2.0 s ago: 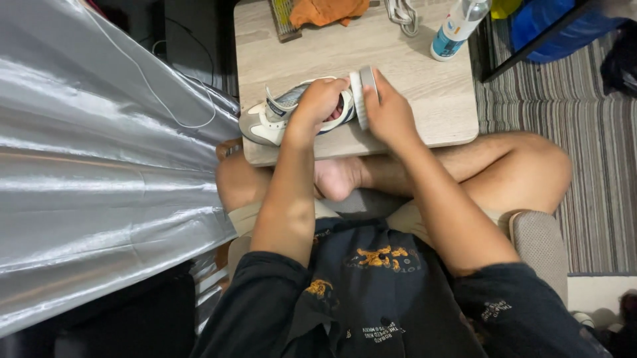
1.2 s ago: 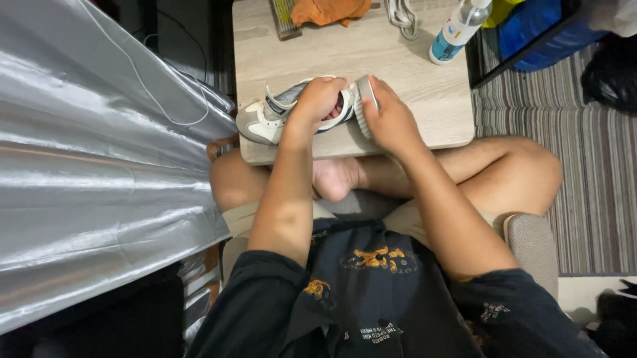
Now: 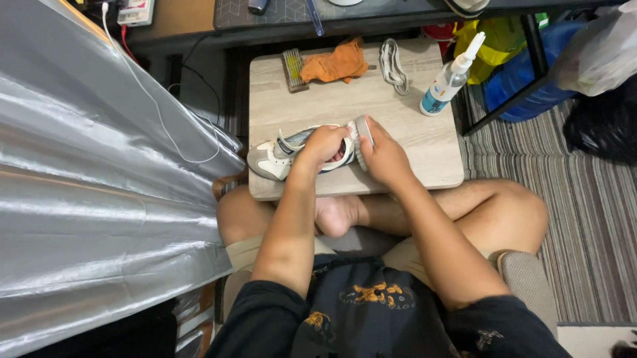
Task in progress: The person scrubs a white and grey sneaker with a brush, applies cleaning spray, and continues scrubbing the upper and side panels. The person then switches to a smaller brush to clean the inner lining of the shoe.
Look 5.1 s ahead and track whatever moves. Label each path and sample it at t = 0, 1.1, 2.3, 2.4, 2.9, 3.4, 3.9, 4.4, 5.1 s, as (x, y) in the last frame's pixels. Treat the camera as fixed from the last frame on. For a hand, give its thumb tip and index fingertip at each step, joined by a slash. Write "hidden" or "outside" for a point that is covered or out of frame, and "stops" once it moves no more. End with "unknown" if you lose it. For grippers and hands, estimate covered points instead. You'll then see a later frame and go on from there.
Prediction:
white oval scrub brush: (361, 142) (365, 167) (361, 168) (361, 159) (364, 155) (360, 140) (364, 158) (361, 132) (359, 166)
right hand: (362, 137)/(366, 117) (365, 164)/(372, 143) (360, 165)/(367, 144) (361, 155)/(368, 134) (364, 151)/(369, 131) (360, 138)/(366, 118) (365, 159)/(370, 135) (356, 134)/(361, 113) (363, 164)/(370, 143)

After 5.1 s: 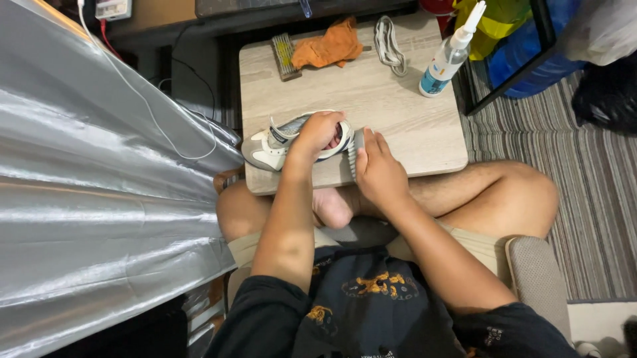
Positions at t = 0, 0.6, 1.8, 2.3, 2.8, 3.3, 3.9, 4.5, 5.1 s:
white oval scrub brush: (357, 154) (356, 126) (357, 148) (354, 111) (366, 152) (361, 134) (377, 164) (400, 123) (403, 123)
left hand: (344, 115)/(345, 128) (344, 113)/(343, 128) (345, 111)/(346, 126) (344, 108)/(341, 124) (343, 125)/(341, 139) (344, 135)/(341, 144) (347, 133)/(344, 144) (355, 134)/(340, 139) (345, 142)/(348, 150)
right hand: (361, 152)/(367, 130) (359, 120)/(362, 100) (355, 158)/(376, 132) (361, 100)/(361, 87) (369, 160)/(380, 134) (357, 136)/(373, 98) (374, 165)/(384, 128) (394, 131)/(415, 101) (444, 40)/(465, 21)

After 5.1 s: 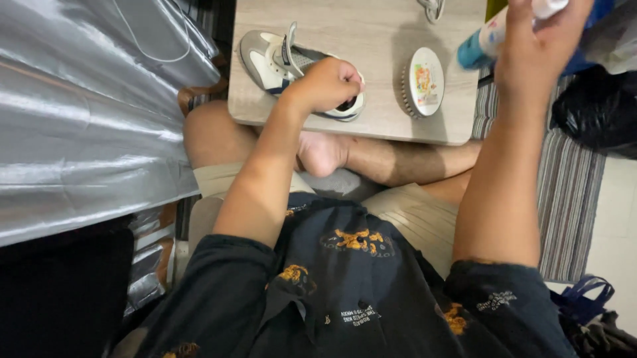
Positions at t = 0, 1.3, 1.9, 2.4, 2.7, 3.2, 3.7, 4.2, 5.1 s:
white oval scrub brush: (424, 83) (424, 83) (424, 83) (424, 83) (424, 83) (390, 84) (379, 80) (382, 99) (380, 66)
spray bottle with blue label: (498, 36) (379, 160) (391, 154) (479, 22) stops
left hand: (357, 87)/(358, 97) (356, 86)/(360, 94) (357, 86)/(361, 93) (355, 86)/(357, 95) (357, 75)/(358, 81) (361, 70)/(359, 87) (360, 70)/(356, 84) (356, 71)/(355, 84) (355, 66)/(354, 79)
right hand: outside (359, 122)/(362, 135) (377, 119)/(368, 116) outside outside (390, 105)/(409, 57) (372, 96)/(387, 52) (372, 114)/(390, 74) (370, 79)/(388, 39)

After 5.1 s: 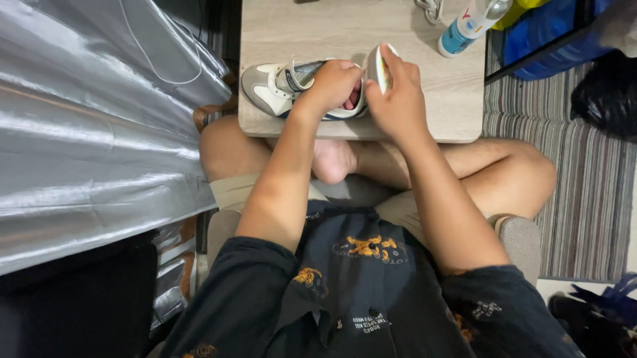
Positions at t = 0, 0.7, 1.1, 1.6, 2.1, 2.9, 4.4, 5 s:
white oval scrub brush: (380, 73) (380, 74) (383, 118) (381, 75) (378, 85) (381, 90) (399, 96) (389, 104)
left hand: (357, 75)/(357, 87) (358, 74)/(358, 89) (356, 79)/(358, 91) (356, 76)/(357, 87) (360, 75)/(360, 89) (356, 72)/(357, 84) (376, 91)/(361, 104) (364, 98)/(360, 107)
right hand: (372, 85)/(387, 46) (370, 87)/(384, 48) (370, 135)/(389, 93) (371, 89)/(389, 48) (365, 99)/(383, 62) (371, 103)/(386, 65) (393, 122)/(394, 72) (384, 111)/(395, 80)

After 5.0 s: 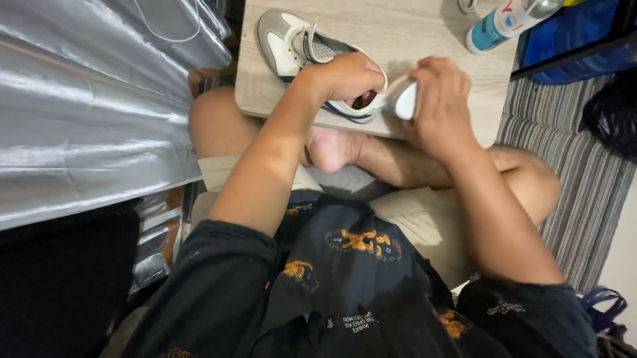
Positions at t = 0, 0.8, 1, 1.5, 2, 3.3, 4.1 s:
white oval scrub brush: (402, 98) (399, 99) (381, 115) (391, 104) (412, 82) (395, 103) (401, 99)
right hand: (396, 106)/(414, 73) (387, 103)/(408, 75) (387, 118)/(389, 95) (388, 109)/(398, 81) (402, 90)/(425, 60) (404, 104)/(395, 92) (392, 112)/(405, 81)

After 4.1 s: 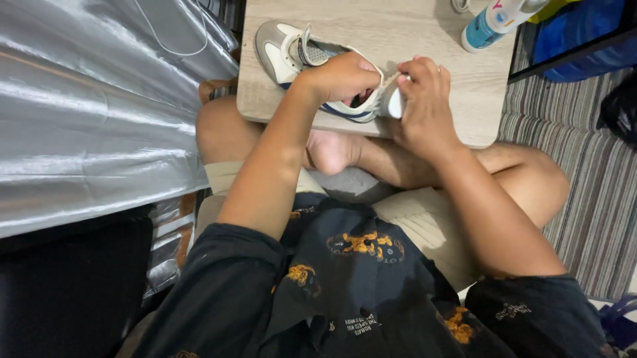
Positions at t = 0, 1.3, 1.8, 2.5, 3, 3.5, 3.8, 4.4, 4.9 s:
white oval scrub brush: (396, 97) (380, 120) (379, 121) (404, 83) (400, 84) (399, 85) (372, 128) (383, 112) (382, 115)
right hand: (389, 111)/(399, 79) (371, 131)/(369, 116) (372, 134)/(364, 119) (397, 97)/(411, 65) (401, 95)/(406, 62) (395, 99)/(407, 65) (366, 136)/(356, 132) (353, 154)/(364, 112) (345, 153)/(365, 113)

